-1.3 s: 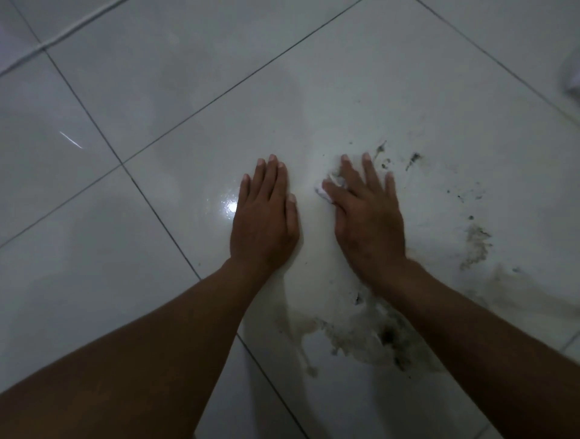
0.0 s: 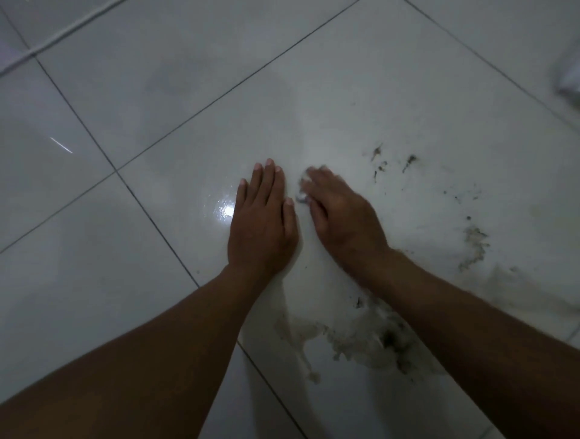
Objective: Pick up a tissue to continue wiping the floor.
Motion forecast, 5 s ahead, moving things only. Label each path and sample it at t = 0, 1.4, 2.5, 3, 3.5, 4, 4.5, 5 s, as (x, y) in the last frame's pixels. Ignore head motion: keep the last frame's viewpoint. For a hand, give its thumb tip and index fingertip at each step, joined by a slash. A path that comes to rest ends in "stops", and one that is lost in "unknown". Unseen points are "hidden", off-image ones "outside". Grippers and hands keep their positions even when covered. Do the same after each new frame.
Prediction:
small crumpled dirty tissue: (304, 191) (384, 144) hidden hidden hidden hidden hidden hidden
left hand: (285, 199)/(274, 167) (343, 175)/(335, 141) (340, 176)/(335, 142) (320, 238)/(317, 199) (320, 240)/(316, 203) (320, 240)/(315, 201) (391, 233)/(386, 194) (429, 213)/(429, 174)
right hand: (315, 198)/(308, 178) (384, 150)/(389, 134) (371, 193)/(354, 171) (351, 249)/(340, 227) (351, 270)/(344, 246) (359, 270)/(351, 248) (417, 269)/(410, 246) (464, 255)/(466, 229)

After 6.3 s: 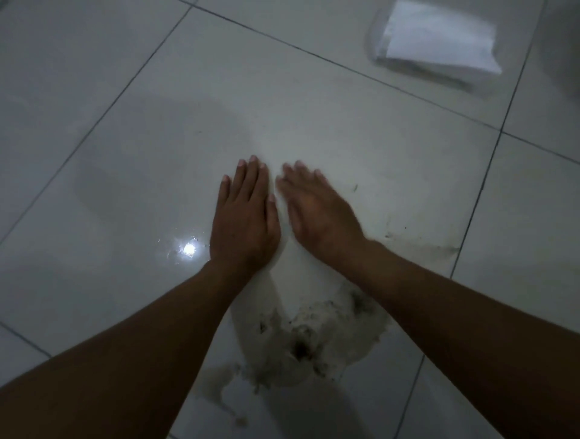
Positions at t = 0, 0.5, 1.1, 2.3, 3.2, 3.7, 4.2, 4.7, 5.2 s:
small crumpled dirty tissue: hidden hidden hidden (285, 145) (277, 164) (296, 215) (347, 220) (375, 246) (390, 256)
left hand: (268, 196)/(259, 162) (269, 197)/(259, 162) (296, 203)/(286, 168) (279, 178)/(272, 146) (242, 203)/(229, 168) (258, 249)/(245, 213) (300, 251)/(285, 214) (353, 244)/(344, 206) (354, 244)/(346, 205)
right hand: (294, 198)/(284, 178) (308, 238)/(296, 215) (330, 219)/(320, 196) (289, 157)/(287, 145) (288, 178)/(278, 163) (312, 230)/(299, 212) (359, 239)/(350, 216) (386, 265)/(375, 244) (403, 275)/(392, 252)

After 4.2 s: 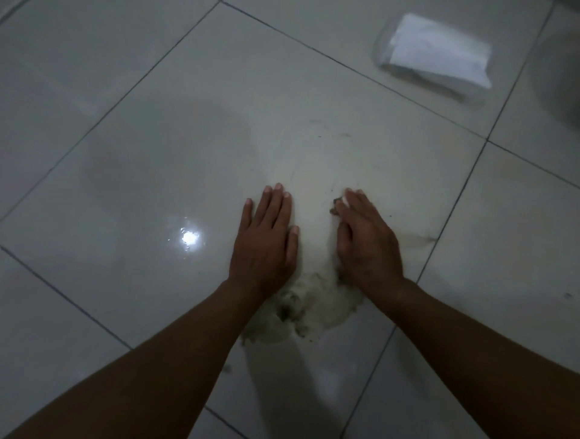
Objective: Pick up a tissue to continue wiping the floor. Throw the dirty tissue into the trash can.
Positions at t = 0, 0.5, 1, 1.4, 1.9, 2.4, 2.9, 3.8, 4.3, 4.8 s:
small crumpled dirty tissue: (338, 205) (361, 230) (373, 239) (391, 218) (375, 236) (393, 218) (391, 220) outside outside hidden
left hand: (293, 226)/(284, 194) (341, 225)/(337, 192) (342, 225)/(338, 191) (343, 225)/(339, 190) (347, 224)/(340, 190) (372, 213)/(366, 179) (360, 202)/(354, 177) (560, 31)/(540, 12) outside outside
right hand: (347, 221)/(341, 201) (369, 246)/(361, 228) (383, 257)/(375, 237) (398, 233)/(394, 214) (386, 250)/(378, 231) (402, 233)/(398, 214) (397, 219)/(394, 200) outside outside outside

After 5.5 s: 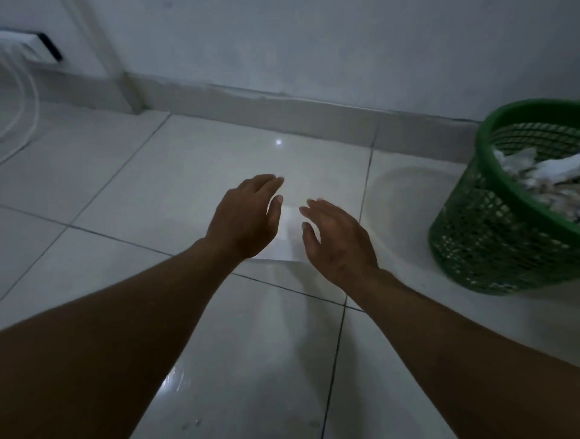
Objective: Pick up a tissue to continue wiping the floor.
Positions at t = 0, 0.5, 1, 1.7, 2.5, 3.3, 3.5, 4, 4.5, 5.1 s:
white tissue sheet: hidden hidden (275, 233) (286, 236) (276, 279) outside outside outside outside outside
left hand: (278, 200)/(278, 181) (262, 245)/(256, 216) (260, 251)/(251, 215) (255, 252)/(253, 213) (203, 329)/(223, 297) outside outside outside outside outside
right hand: (307, 226)/(304, 208) (290, 257)/(281, 238) (289, 252)/(282, 234) (319, 251)/(310, 235) (279, 308)/(282, 315) outside outside outside outside outside

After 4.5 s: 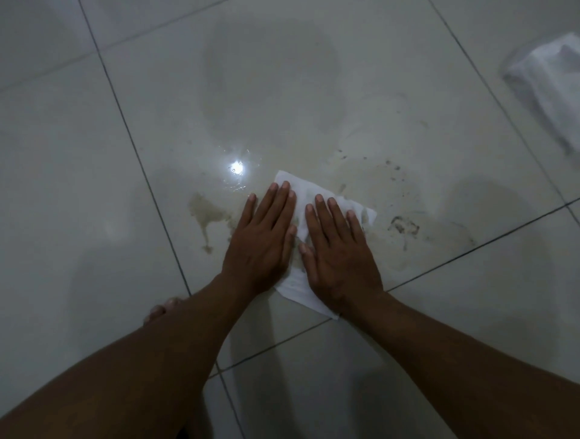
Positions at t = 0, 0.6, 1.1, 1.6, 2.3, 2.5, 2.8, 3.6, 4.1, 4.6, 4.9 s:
white tissue sheet: hidden hidden hidden hidden hidden hidden outside outside outside outside (530, 43)
left hand: (290, 226)/(287, 192) (293, 222)/(290, 191) (427, 154)/(433, 123) (569, 104)/outside (555, 101)/outside (562, 100)/outside (558, 101)/(579, 53) (537, 94)/outside (519, 99)/(570, 56) (521, 81)/(566, 26) (456, 66)/(460, 31)
right hand: (305, 244)/(315, 206) (303, 238)/(308, 203) (453, 168)/(465, 139) outside outside outside outside outside outside outside (555, 52)/(536, 62)

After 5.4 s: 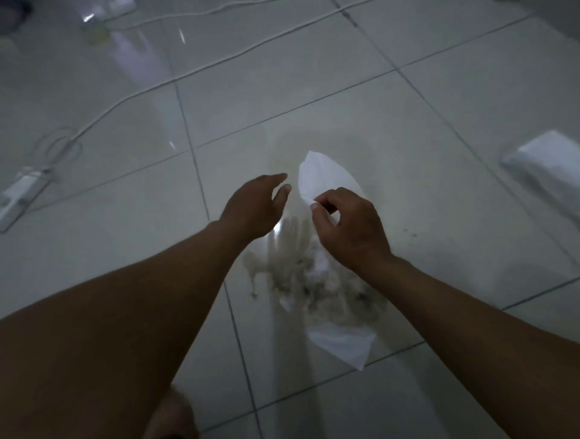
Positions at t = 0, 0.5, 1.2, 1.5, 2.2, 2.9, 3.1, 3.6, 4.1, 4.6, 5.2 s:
white tissue sheet: (331, 294) (331, 294) (362, 287) (362, 292) (356, 290) (359, 298) (353, 301) (361, 310) (381, 281) (361, 280) (350, 275)
white tissue sheet: (324, 179) (268, 261) (273, 275) (272, 273) (278, 272) (319, 293) (316, 307) (341, 311) (381, 289) (360, 291) (338, 287)
left hand: (287, 185)/(284, 172) (246, 247)/(239, 230) (287, 277)/(279, 246) (288, 277)/(282, 247) (289, 267)/(280, 240) (333, 296)/(330, 267) (312, 281)/(312, 255) (358, 333)/(336, 280) (383, 292)/(376, 258) (325, 289)/(322, 258) (290, 295)/(286, 265)
right hand: (317, 204)/(316, 209) (252, 302)/(255, 299) (304, 290)/(312, 258) (304, 289)/(310, 257) (328, 285)/(339, 258) (346, 284)/(345, 259) (330, 283)/(330, 255) (367, 302)/(359, 284) (402, 292)/(395, 274) (358, 305)/(358, 286) (337, 302)/(334, 279)

